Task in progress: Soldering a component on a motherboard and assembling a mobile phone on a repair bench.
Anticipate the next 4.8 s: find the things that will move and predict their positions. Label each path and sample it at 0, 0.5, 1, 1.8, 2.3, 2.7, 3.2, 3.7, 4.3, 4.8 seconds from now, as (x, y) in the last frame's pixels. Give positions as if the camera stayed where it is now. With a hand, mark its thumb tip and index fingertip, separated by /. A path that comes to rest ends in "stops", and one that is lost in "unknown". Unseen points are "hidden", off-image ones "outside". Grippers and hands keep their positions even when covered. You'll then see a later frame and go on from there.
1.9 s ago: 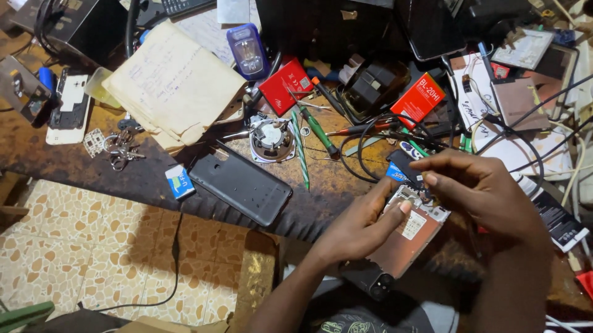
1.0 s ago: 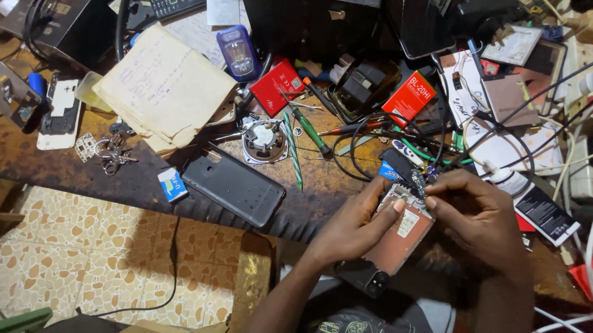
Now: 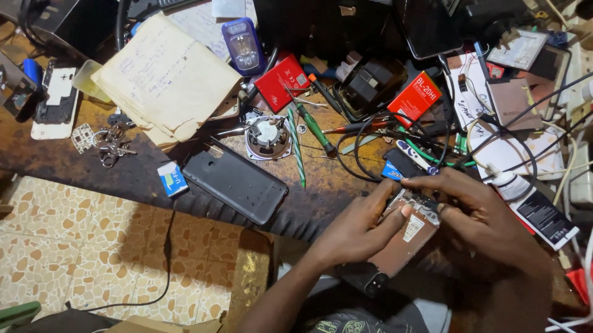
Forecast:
small black circuit board: (425, 195) (438, 194) (441, 188) (415, 191) (412, 195) (413, 194) (413, 196) stops
left hand: (409, 208)/(415, 189) (406, 208)/(415, 190) (408, 206)/(419, 176) (404, 202)/(415, 176) (405, 202)/(410, 193) (407, 203)/(397, 209) (409, 206)/(399, 210) (398, 194)/(390, 212) (400, 193)/(390, 212) (400, 192)/(394, 215)
right hand: (445, 206)/(407, 184) (453, 202)/(424, 181) (444, 194)/(429, 178) (423, 193)/(432, 187) (417, 193)/(427, 193) (420, 203)/(428, 198) (424, 195)/(417, 192) (416, 200)/(421, 194) (426, 201)/(416, 198) (414, 203)/(414, 193)

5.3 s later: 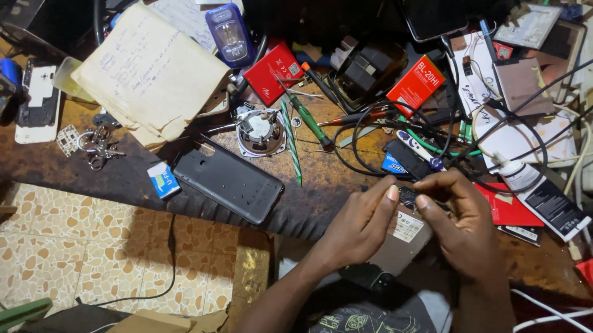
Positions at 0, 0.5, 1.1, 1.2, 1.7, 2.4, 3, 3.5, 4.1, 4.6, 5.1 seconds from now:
small black circuit board: (413, 196) (411, 197) (410, 195) (410, 195) (412, 196) (423, 202) stops
left hand: (398, 190)/(397, 213) (398, 188)/(394, 217) (396, 187)/(394, 211) (395, 188)/(392, 211) (397, 189)/(394, 211) (402, 195)/(393, 213) (405, 194)/(397, 209) (400, 192)/(398, 212) (401, 205)/(397, 212) stops
right hand: (421, 198)/(419, 189) (421, 202)/(415, 194) (420, 199)/(420, 189) (420, 198)/(423, 185) (420, 200)/(422, 187) (413, 207)/(410, 187) (420, 201)/(413, 192) (416, 199)/(414, 195) (418, 198)/(417, 195) (413, 197)/(417, 196) (411, 199)/(416, 195)

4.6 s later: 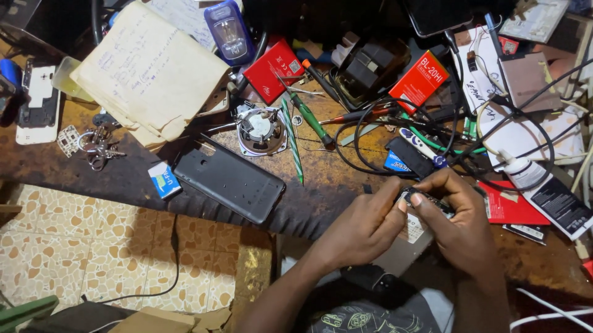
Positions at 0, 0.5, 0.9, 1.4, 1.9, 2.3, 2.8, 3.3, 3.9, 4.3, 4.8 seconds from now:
right hand: (417, 196)/(421, 195) (414, 198)/(419, 194) (417, 195)/(416, 192) (413, 198)/(415, 193) (411, 199)/(415, 191) (411, 198)/(416, 191) (411, 198)/(416, 192) (409, 195)/(415, 191) (439, 199)/(427, 194) (427, 202)/(425, 200) (430, 218)/(428, 206)

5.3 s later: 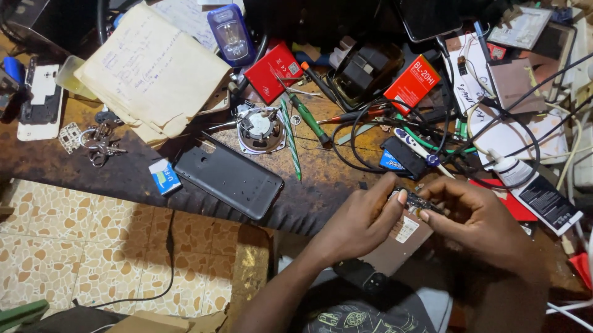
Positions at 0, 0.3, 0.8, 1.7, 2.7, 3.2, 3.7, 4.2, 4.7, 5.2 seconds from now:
opened smartphone body: (395, 241) (397, 243) (396, 250) (393, 249) hidden hidden (432, 295) (347, 260) (357, 277) (352, 274)
small black circuit board: (420, 203) (423, 205) (425, 213) (423, 210) hidden hidden hidden hidden (404, 263) (399, 265)
black charging cable: (521, 125) (521, 125) (521, 125) (521, 125) (521, 125) (521, 125) (521, 125) (490, 131) (464, 218) (455, 210)
left hand: (405, 197)/(392, 207) (409, 200)/(394, 209) (411, 208)/(398, 213) (406, 200)/(398, 213) unknown
right hand: (423, 215)/(419, 201) (426, 219)/(419, 202) (425, 230)/(414, 215) (431, 230)/(411, 207) unknown

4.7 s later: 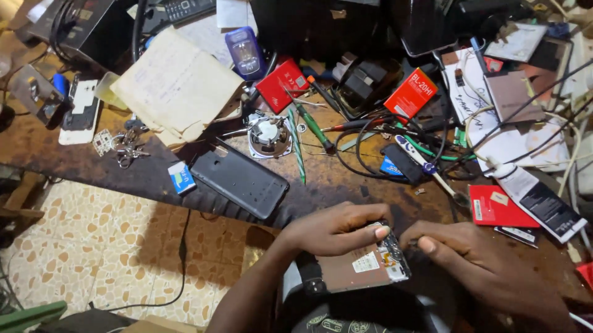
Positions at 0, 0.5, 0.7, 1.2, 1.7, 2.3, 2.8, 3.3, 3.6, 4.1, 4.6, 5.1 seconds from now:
opened smartphone body: (352, 265) (348, 264) (349, 266) (347, 266) (348, 269) (348, 267) (348, 268) (350, 269) (352, 265) (348, 242) stops
black charging cable: (454, 213) (447, 207) hidden hidden hidden hidden hidden hidden (437, 238) (430, 143) (433, 137) (437, 135)
left hand: (385, 232)/(378, 239) (385, 240)/(377, 244) (388, 244)/(377, 245) (388, 246)/(380, 246) (390, 248)/(382, 246) (389, 245)/(380, 246) (388, 246)/(380, 247) (391, 244)/(378, 245) (387, 232)/(381, 241) (381, 193)/(387, 207) (378, 193)/(384, 206) (384, 194)/(388, 202)
right hand: (422, 242)/(401, 262) (404, 259)/(411, 274) (405, 262)/(409, 275) (406, 266)/(417, 279) (406, 266)/(429, 280) (406, 264)/(427, 279) (405, 266)/(414, 279) (406, 263)/(421, 266) (462, 243)/(462, 199) (450, 247)/(448, 246) (438, 234)/(433, 229) (444, 233)/(437, 229)

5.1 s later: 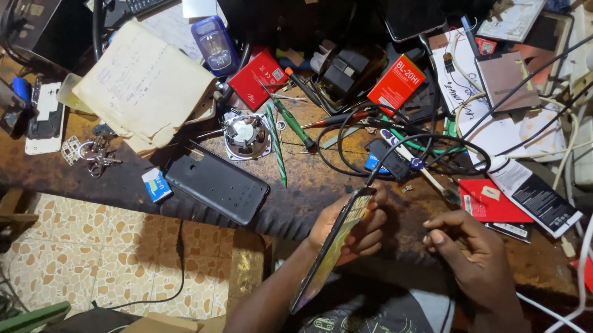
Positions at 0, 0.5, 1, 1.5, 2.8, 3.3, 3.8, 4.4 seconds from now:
opened smartphone body: (333, 250) (336, 253) (366, 265) (377, 282) (362, 270) (363, 268) (364, 260) (361, 262)
small black circuit board: hidden hidden (394, 218) (412, 242) (385, 226) (387, 227) (382, 211) (388, 215)
black charging cable: (422, 136) (425, 140) (451, 162) (468, 197) (446, 178) (457, 171) (475, 98) (475, 98)
left hand: (368, 199)/(373, 208) (370, 195)/(375, 212) (384, 208)/(393, 215) (389, 222)/(392, 237) (374, 220)/(370, 226) (376, 220)/(367, 231) (364, 206)/(361, 217) (368, 209)/(362, 220)
right hand: (435, 233)/(428, 228) (436, 233)/(430, 228) (436, 235)/(430, 229) (448, 251)/(465, 237) (398, 214)/(391, 206) (404, 212)/(401, 212) (416, 205)/(407, 195) (402, 229)/(393, 216)

